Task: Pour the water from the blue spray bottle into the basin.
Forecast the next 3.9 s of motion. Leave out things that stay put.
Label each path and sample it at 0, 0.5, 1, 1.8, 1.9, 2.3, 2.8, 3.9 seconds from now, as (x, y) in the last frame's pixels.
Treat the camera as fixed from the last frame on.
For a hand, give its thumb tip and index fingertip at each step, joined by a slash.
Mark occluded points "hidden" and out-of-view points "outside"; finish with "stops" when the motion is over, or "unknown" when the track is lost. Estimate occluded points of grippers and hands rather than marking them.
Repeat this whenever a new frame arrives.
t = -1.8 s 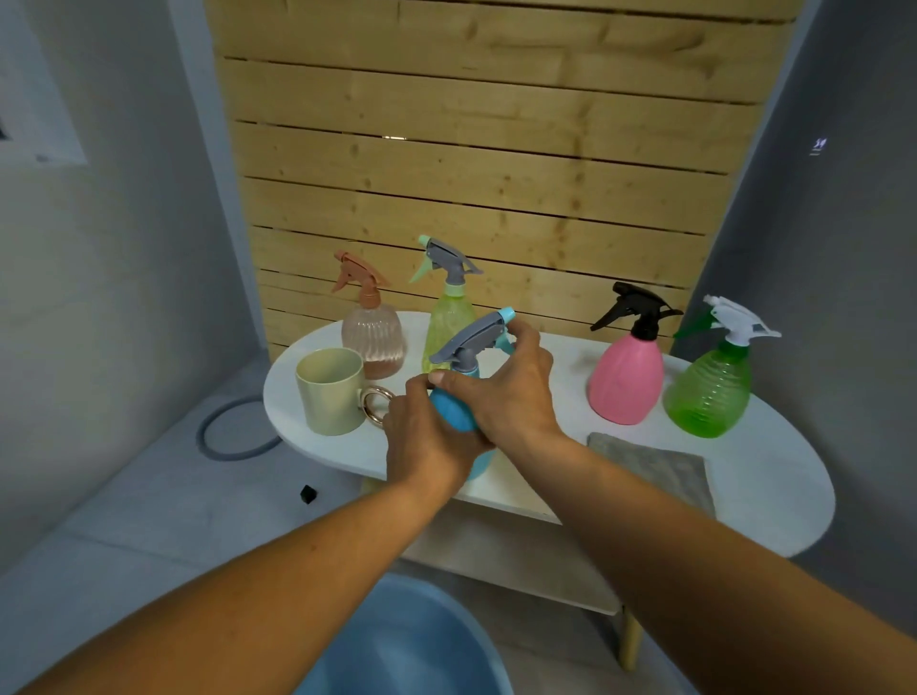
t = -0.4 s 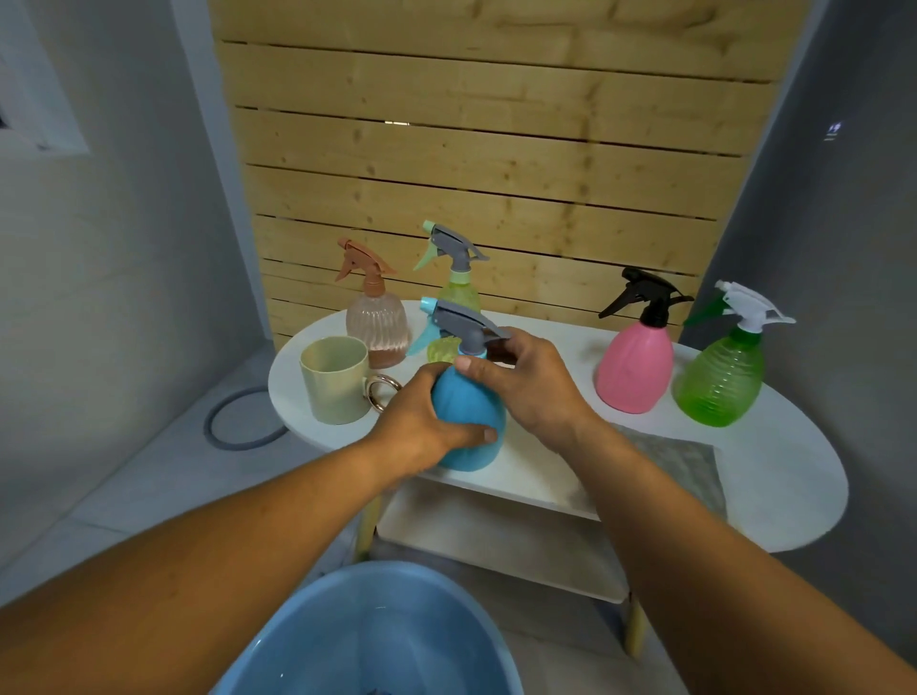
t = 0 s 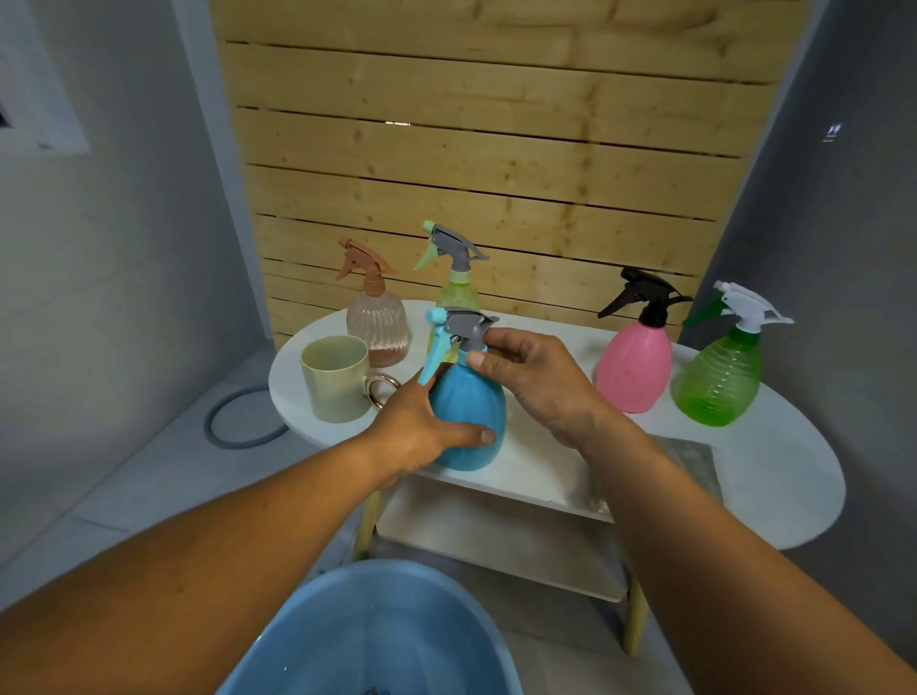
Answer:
blue spray bottle: (467, 407) (467, 410) (476, 404) (487, 406) (488, 406) (497, 396) (522, 353) (549, 338)
left hand: (497, 434)/(468, 373) (490, 438)/(462, 374) (527, 428)/(451, 370) (508, 431)/(469, 373) (502, 439)/(473, 365) (545, 418)/(472, 378) (561, 394)/(502, 338) (592, 369)/(529, 329)
right hand: (470, 359)/(464, 344) (457, 371)/(464, 343) (457, 361)/(479, 350) (481, 357)/(481, 348) (484, 355)/(480, 348) (491, 353)/(498, 343) (532, 286)/(533, 278) (556, 283)/(555, 272)

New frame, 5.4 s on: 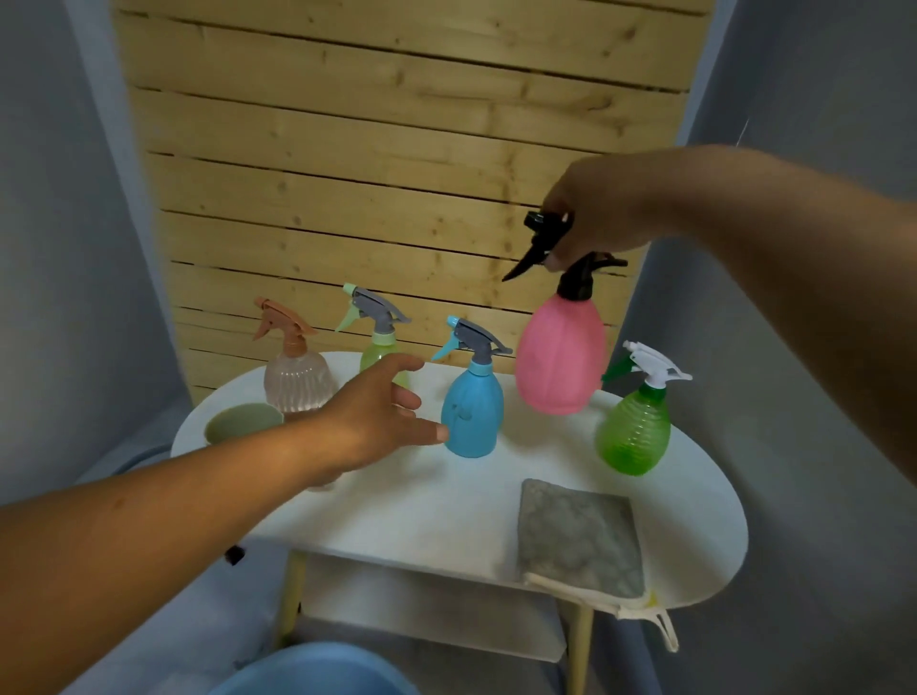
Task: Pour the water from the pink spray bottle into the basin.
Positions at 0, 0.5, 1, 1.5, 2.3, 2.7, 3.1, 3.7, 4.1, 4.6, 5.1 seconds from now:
pink spray bottle body: (562, 355) (306, 484) outside outside outside outside outside (131, 677) (141, 666) (134, 684) (137, 670)
black trigger spray head: (562, 246) (334, 294) (258, 549) (315, 538) (339, 546) (333, 541) (337, 533) (453, 455) (470, 475) (452, 495) (462, 491)
cream mug with ring handle: (244, 424) (244, 424) (244, 424) (244, 424) (244, 424) (244, 424) (244, 424) (244, 424) (244, 424) (244, 424) (250, 453)
left hand: (450, 429)/(425, 365) (367, 555)/(314, 388) outside/(156, 669) outside/(140, 673) outside/(164, 670) outside/(182, 686) outside outside/(165, 644) outside/(161, 638) outside/(132, 628) outside/(122, 619)
right hand: (544, 267)/(556, 253) (293, 319)/(313, 300) (190, 667)/(248, 626) (241, 624)/(284, 598) (267, 620)/(302, 590) (266, 626)/(289, 589) (272, 621)/(298, 562) (416, 469)/(430, 475) (452, 488)/(470, 499) (453, 477)/(485, 481) (306, 457)/(306, 467)

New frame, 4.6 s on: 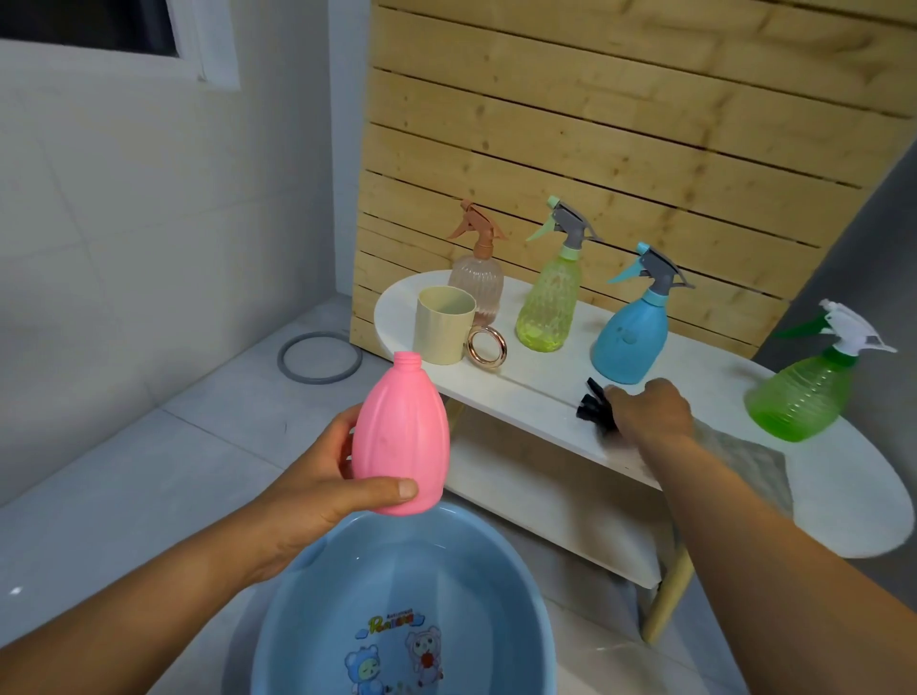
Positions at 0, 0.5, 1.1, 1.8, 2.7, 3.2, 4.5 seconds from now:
pink spray bottle body: (401, 436) (390, 434) (365, 463) (370, 567) (353, 578) (338, 528) (378, 515)
cream mug with ring handle: (444, 324) (438, 324) (427, 282) (418, 549) (407, 623) (414, 572) (407, 449)
left hand: (411, 499)/(389, 406) (408, 491)/(373, 403) (381, 524)/(351, 416) (380, 626)/(367, 514) (369, 634)/(349, 536) (352, 579)/(333, 481) (391, 582)/(381, 470)
right hand: (612, 386)/(636, 400) (493, 335)/(487, 346) (488, 284)/(491, 314) (456, 539)/(458, 574) (435, 628)/(433, 646) (451, 556)/(466, 575) (479, 413)/(535, 446)

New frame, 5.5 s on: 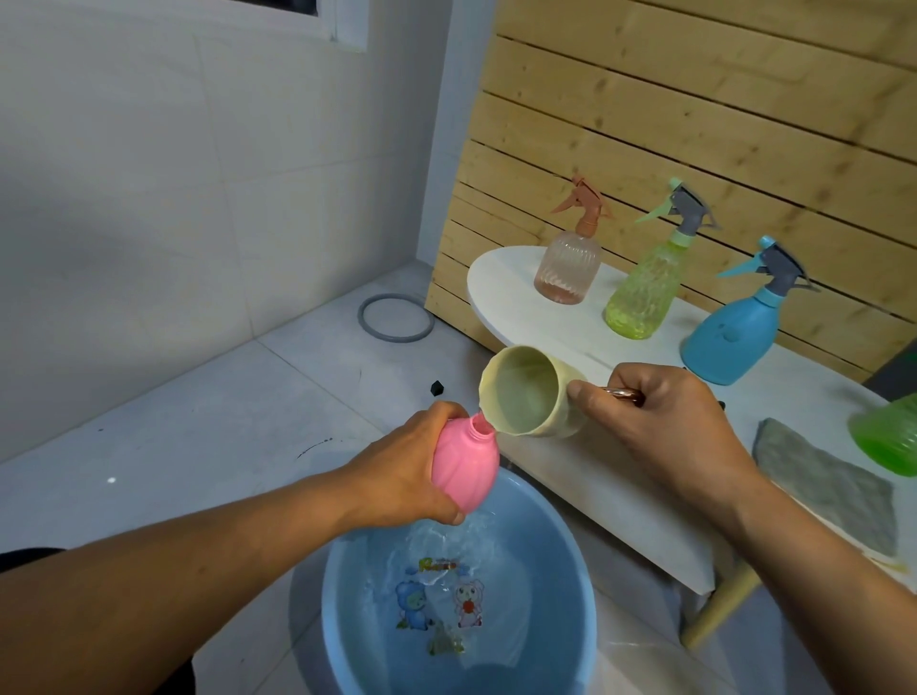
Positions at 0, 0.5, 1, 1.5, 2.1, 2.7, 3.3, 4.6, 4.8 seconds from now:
cream mug with ring handle: (529, 391) (529, 390) (531, 391) (530, 392) (532, 390) (532, 389) (531, 386) (526, 372) (519, 417)
right hand: (575, 382)/(628, 424) (572, 382)/(625, 425) (572, 383)/(626, 426) (569, 384)/(621, 428) (569, 386)/(622, 429) (567, 392)/(623, 430) (564, 397)/(634, 431) (566, 381)/(609, 428) (563, 400)/(574, 439)

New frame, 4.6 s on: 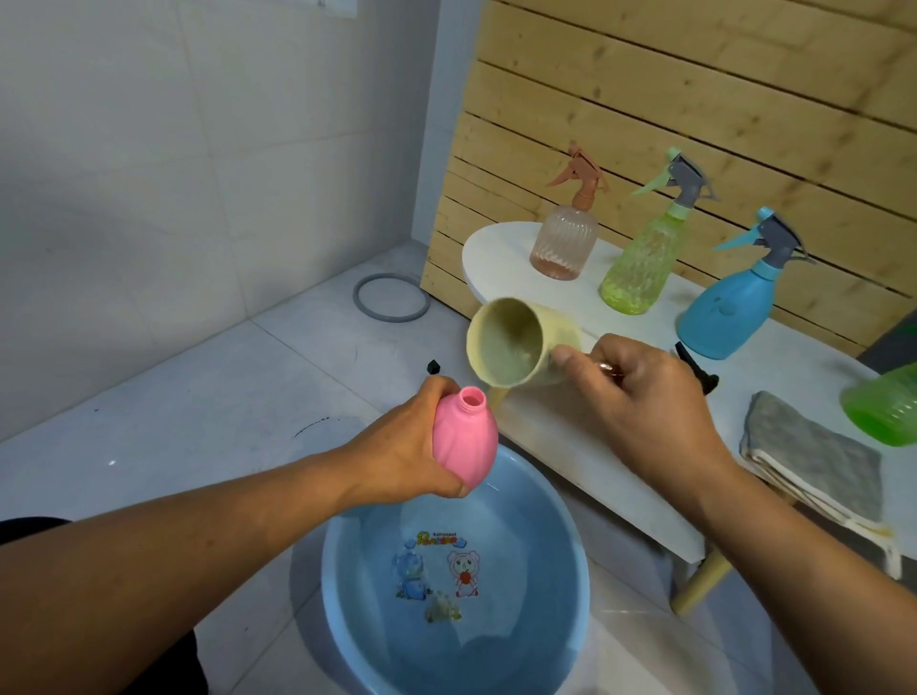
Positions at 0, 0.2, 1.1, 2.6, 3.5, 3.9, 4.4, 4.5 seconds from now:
pink spray bottle body: (464, 437) (454, 434) (438, 424) (443, 424) (447, 430) (449, 434) stops
cream mug with ring handle: (520, 342) (514, 390) (488, 526) (527, 353) (511, 362) stops
left hand: (473, 494)/(466, 395) (463, 490)/(457, 391) (450, 473)/(440, 385) (455, 482)/(444, 379) (461, 491)/(454, 388) (460, 494)/(454, 390) (463, 501)/(457, 396) (463, 501)/(457, 396)
right hand: (561, 351)/(602, 398) (557, 373)/(569, 411) (498, 546)/(492, 542) (582, 345)/(626, 396) (566, 359)/(620, 404) stops

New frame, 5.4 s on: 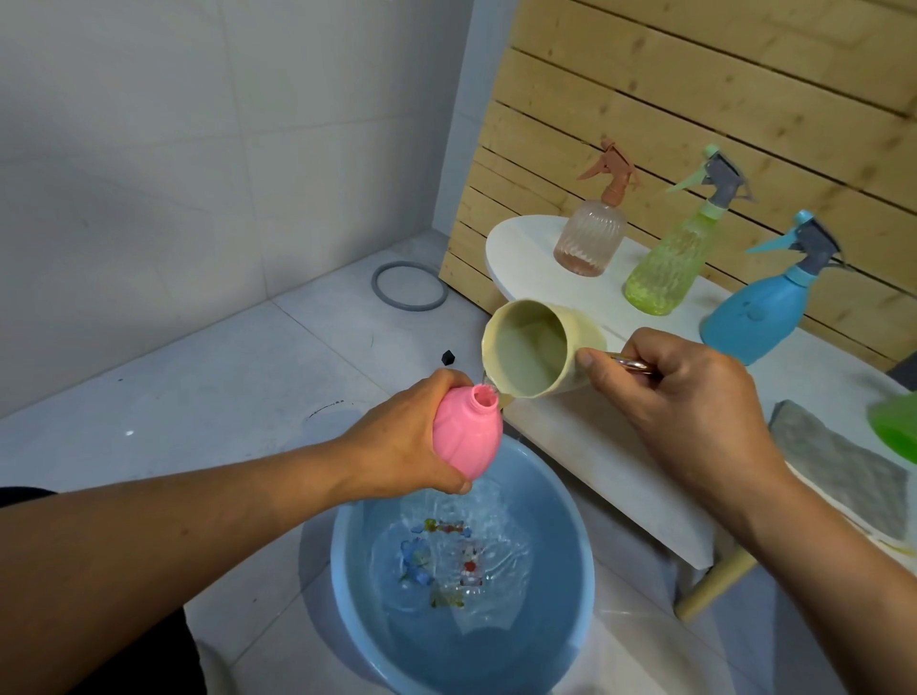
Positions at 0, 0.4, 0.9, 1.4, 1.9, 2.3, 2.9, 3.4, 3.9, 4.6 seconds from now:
pink spray bottle body: (467, 430) (468, 429) (467, 430) (469, 432) (469, 433) (470, 433) (471, 433) (461, 428) (437, 452) (430, 475)
cream mug with ring handle: (539, 348) (539, 348) (539, 350) (540, 348) (540, 344) (538, 341) (531, 337) (526, 351) (491, 484) (477, 507)
left hand: (476, 493)/(475, 387) (476, 494)/(476, 387) (475, 495)/(476, 390) (478, 497)/(478, 392) (480, 496)/(480, 390) (482, 497)/(481, 389) (483, 496)/(482, 390) (472, 486)/(467, 386) (446, 499)/(441, 422) (441, 518)/(433, 445)
right hand: (589, 354)/(652, 400) (588, 353)/(652, 400) (585, 359)/(646, 402) (579, 361)/(636, 403) (576, 362)/(634, 399) (575, 359)/(634, 396) (568, 368)/(610, 395) (578, 344)/(593, 394) (516, 485)/(522, 510) (491, 536)/(488, 533)

